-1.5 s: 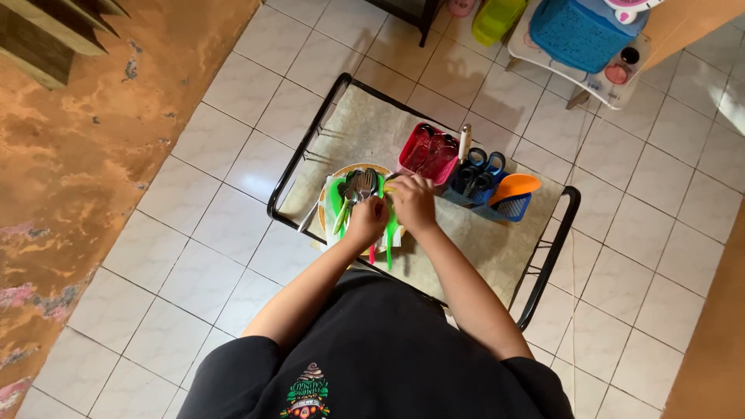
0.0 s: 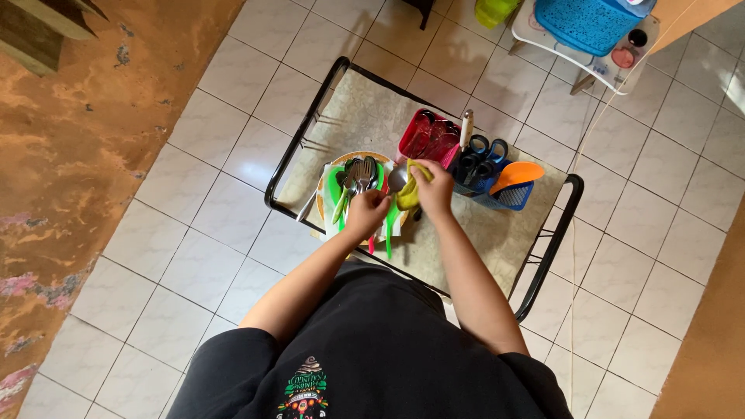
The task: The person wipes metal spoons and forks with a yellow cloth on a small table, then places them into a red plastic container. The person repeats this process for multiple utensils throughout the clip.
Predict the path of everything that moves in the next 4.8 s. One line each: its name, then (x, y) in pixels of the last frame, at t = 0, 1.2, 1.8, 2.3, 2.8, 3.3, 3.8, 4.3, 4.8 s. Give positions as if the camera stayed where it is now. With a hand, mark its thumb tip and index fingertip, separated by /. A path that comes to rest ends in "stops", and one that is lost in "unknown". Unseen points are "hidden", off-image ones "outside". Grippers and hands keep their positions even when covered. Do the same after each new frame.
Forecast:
yellow cloth: (410, 190) (401, 196) (395, 184) (397, 193) (395, 203) (399, 209) (415, 222) (437, 173) (436, 159)
metal spoon: (390, 190) hidden (379, 156) (387, 163) (384, 167) (385, 168) (390, 160) (424, 141) (429, 134)
left hand: (391, 199)/(389, 203) (391, 205)/(389, 210) (381, 163)/(383, 165) (396, 167)/(396, 168) (389, 166)/(386, 169) (390, 165)/(386, 168) (392, 152)/(390, 156) (432, 140)/(428, 134) (428, 133)/(430, 127)
right hand: (408, 168)/(411, 163) (400, 180)/(397, 174) (410, 162)/(402, 158) (386, 181)/(387, 171) (388, 192)/(385, 186) (391, 207)/(390, 199) (406, 221)/(415, 197) (424, 167)/(456, 126) (423, 154)/(448, 122)

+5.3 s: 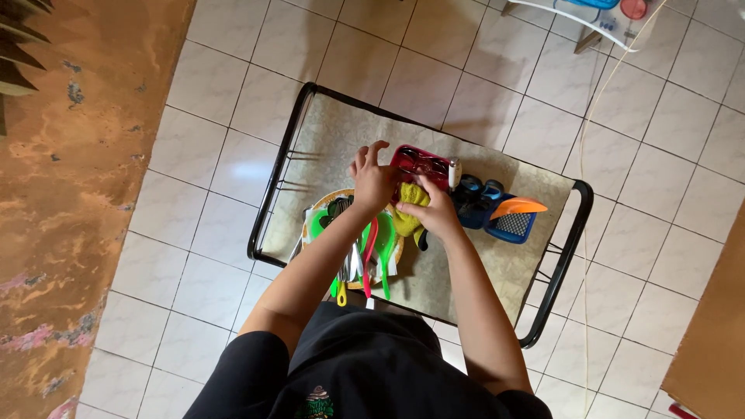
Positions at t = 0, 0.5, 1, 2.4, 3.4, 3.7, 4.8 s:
yellow cloth: (409, 209) (409, 207) (408, 208) (380, 266) (362, 282) (364, 280) (372, 275)
left hand: (402, 175)/(395, 178) (399, 177)/(401, 163) (397, 181)/(396, 157) (337, 247)/(337, 239) (339, 254)/(335, 254) (343, 253)/(342, 253) (356, 255)/(355, 251)
right hand: (393, 208)/(414, 172) (388, 204)/(408, 175) (390, 202)/(404, 178) (368, 259)/(384, 237) (351, 274)/(366, 255) (352, 271)/(366, 253) (361, 266)/(375, 250)

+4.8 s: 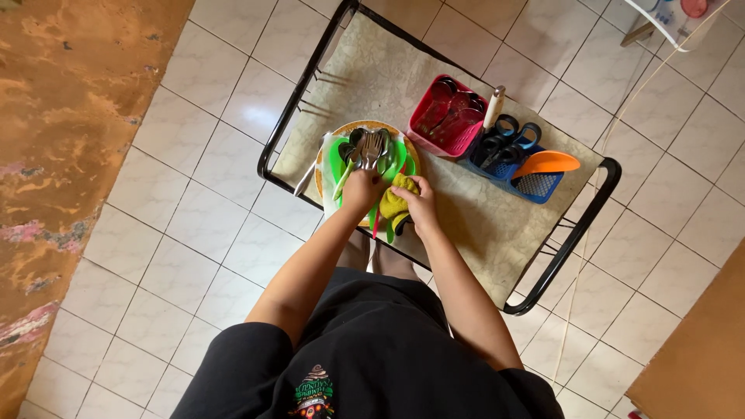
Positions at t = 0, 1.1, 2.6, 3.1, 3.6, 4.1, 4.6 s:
yellow cloth: (398, 200) (416, 176) (411, 174) (408, 175) (423, 177) (422, 181) (412, 179)
metal spoon: hidden (399, 179) (396, 180) (394, 176) (404, 159) (411, 164) (411, 160)
left hand: (382, 184)/(381, 181) (398, 181)/(399, 178) (392, 178)/(391, 175) (393, 179)/(392, 175) (401, 174)/(401, 171) (411, 180)/(405, 188) (408, 179)/(404, 188)
right hand: (391, 187)/(405, 177) (417, 156)/(418, 151) (410, 156)/(411, 150) (412, 162)/(412, 154) (422, 161)/(430, 151) (417, 178)/(421, 170) (409, 171)/(408, 167)

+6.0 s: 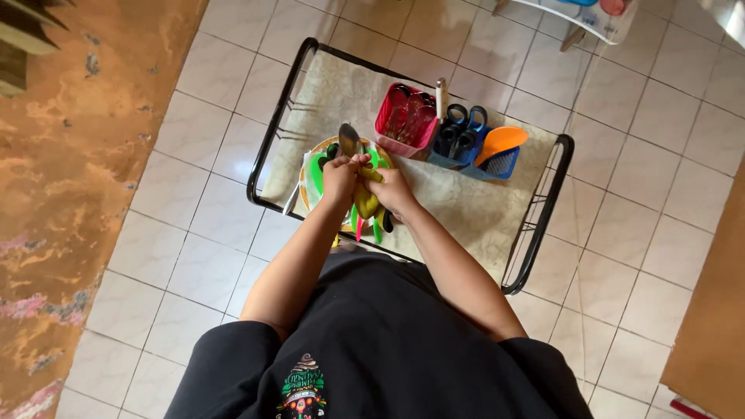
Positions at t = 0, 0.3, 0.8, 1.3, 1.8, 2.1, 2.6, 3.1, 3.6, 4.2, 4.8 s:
yellow cloth: (369, 196) (376, 199) (392, 209) (414, 189) (427, 165) (431, 150) (427, 154) (422, 156) (423, 153) (409, 177) (375, 225)
metal spoon: (354, 157) (356, 151) (364, 132) (391, 150) (414, 132) (419, 119) hidden hidden hidden hidden hidden
left hand: (364, 153)/(368, 161) (361, 143)/(364, 149) (363, 121)/(373, 125) (400, 143)/(400, 145) (421, 129)/(415, 138) (427, 120)/(422, 120) (420, 140)/(417, 136) (409, 137)/(417, 140) (416, 124)/(417, 127) (376, 149)/(374, 146) (347, 204)/(347, 201)
right hand: (367, 182)/(362, 178) (371, 186)/(369, 182) (383, 200)/(388, 191) (402, 179)/(419, 138) (415, 151)/(443, 112) (418, 138)/(443, 102) (417, 142)/(436, 114) (417, 145)/(438, 124) (417, 137)/(435, 122) (398, 164)/(413, 154) (368, 212)/(375, 203)

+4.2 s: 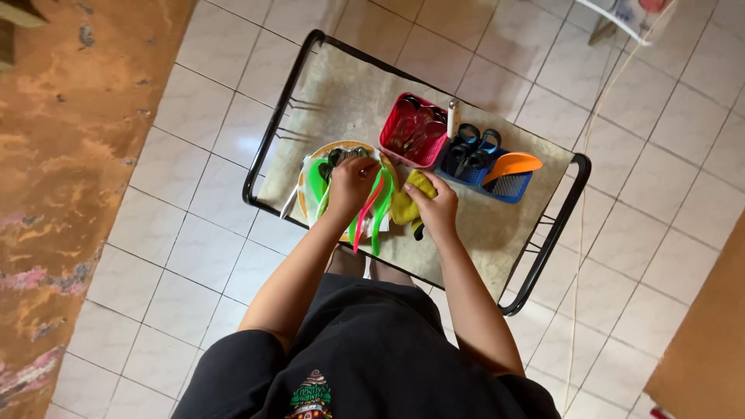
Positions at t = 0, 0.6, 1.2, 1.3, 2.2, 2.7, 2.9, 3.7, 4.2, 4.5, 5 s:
yellow cloth: (411, 200) (373, 242) (360, 227) (359, 224) (356, 215) (358, 222) (369, 221) (382, 205) (376, 206) (382, 205) (385, 220)
metal spoon: hidden hidden hidden hidden (350, 179) (350, 183) (345, 178) (371, 202) (369, 204) (371, 202) (376, 210)
left hand: (379, 168)/(377, 164) (347, 212)/(347, 209) (353, 171)/(354, 158) (358, 168)/(361, 159) (361, 156)/(364, 157) (356, 184)/(358, 185) (348, 178)/(349, 179) (372, 210)/(373, 211) (370, 211)/(371, 211) (373, 211)/(374, 211) (379, 221)/(376, 224)
right hand: (401, 187)/(418, 174) (366, 230)/(375, 218) (357, 209)/(364, 195) (354, 206)/(361, 194) (353, 197)/(363, 183) (348, 212)/(352, 204) (370, 201)/(380, 193) (384, 197)/(379, 190) (376, 200)/(371, 196) (385, 193)/(381, 188) (375, 206)/(381, 196)

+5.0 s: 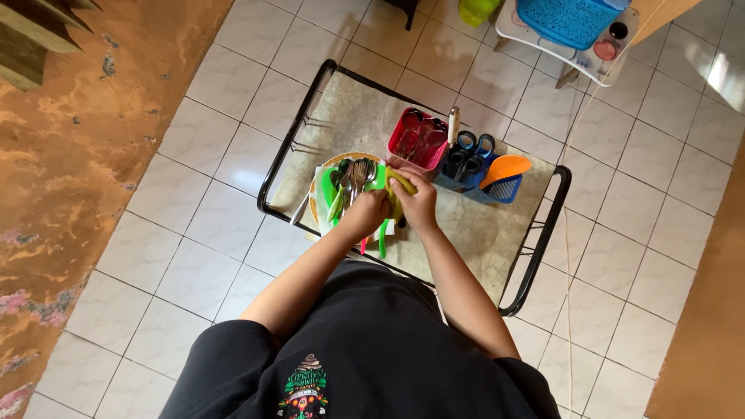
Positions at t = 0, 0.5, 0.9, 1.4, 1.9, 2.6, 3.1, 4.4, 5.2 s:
yellow cloth: (398, 192) (400, 191) (392, 196) (401, 189) (396, 195) (387, 189) (395, 202) (381, 230) (410, 193)
metal spoon: (387, 193) (386, 195) (381, 196) (387, 196) (385, 194) (379, 187) (371, 178) (364, 183) (386, 152)
left hand: (390, 203)/(386, 207) (390, 204)/(388, 206) (386, 202)/(385, 206) (390, 206)/(387, 210) (389, 206)/(385, 209) (384, 192)/(383, 196) (373, 179)/(375, 177) (362, 177)/(362, 183) (390, 144)/(386, 142)
right hand: (390, 178)/(395, 170) (396, 171)/(394, 166) (386, 186)/(385, 178) (396, 168)/(395, 163) (392, 180)/(390, 174) (390, 179)/(385, 174) (395, 176)/(391, 173) (375, 217)/(371, 212) (397, 181)/(408, 151)

